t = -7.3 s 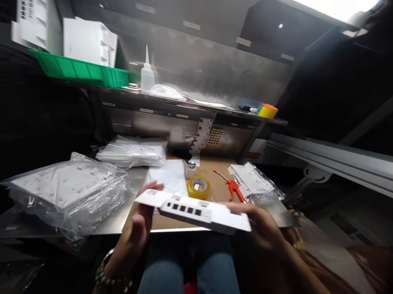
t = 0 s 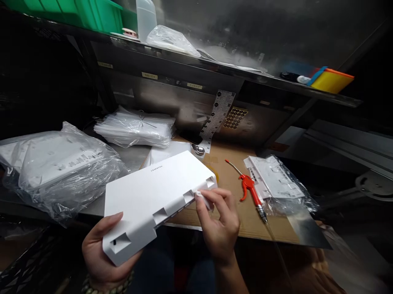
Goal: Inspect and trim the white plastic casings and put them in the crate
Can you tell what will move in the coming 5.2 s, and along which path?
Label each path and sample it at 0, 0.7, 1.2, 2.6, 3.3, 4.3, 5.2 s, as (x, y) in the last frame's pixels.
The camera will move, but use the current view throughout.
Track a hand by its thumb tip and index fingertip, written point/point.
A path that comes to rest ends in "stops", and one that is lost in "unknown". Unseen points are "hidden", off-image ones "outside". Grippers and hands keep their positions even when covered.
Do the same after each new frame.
white plastic casing: (158, 198) (170, 210) (173, 214) (219, 217) (180, 195) (179, 199) (153, 200)
small white wiping cloth: (200, 196) (229, 198) (232, 197) (300, 207) (154, 246) (156, 244) (234, 212)
left hand: (117, 213)/(119, 182) (76, 224)/(132, 203) (94, 218)/(136, 194) (168, 200)/(200, 194) (167, 187)/(180, 176) (169, 193)/(165, 170) (116, 197)/(129, 178)
right hand: (199, 199)/(197, 194) (230, 194)/(225, 196) (230, 197)/(224, 199) (317, 206)/(280, 215) (162, 245)/(154, 243) (169, 239)/(158, 240) (236, 216)/(235, 212)

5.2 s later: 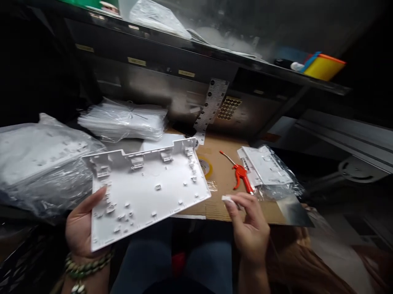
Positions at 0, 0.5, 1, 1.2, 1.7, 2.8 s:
white plastic casing: (147, 192) (156, 205) (165, 219) (174, 218) (177, 237) (154, 213)
small white wiping cloth: (228, 199) (225, 191) (220, 175) (228, 174) (177, 186) hidden
right hand: (230, 203)/(229, 199) (225, 193)/(223, 189) (224, 177)/(222, 171) (227, 176)/(227, 172) (183, 192)/(178, 185) (204, 163)/(204, 165)

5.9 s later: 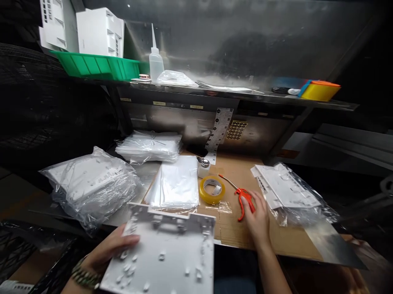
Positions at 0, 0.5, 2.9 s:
white plastic casing: (165, 253) (242, 218) hidden
left hand: (144, 234)/(153, 231) (183, 202)/(178, 196) (179, 185)/(178, 184)
right hand: (241, 198)/(244, 193) (280, 228)/(264, 219) unknown

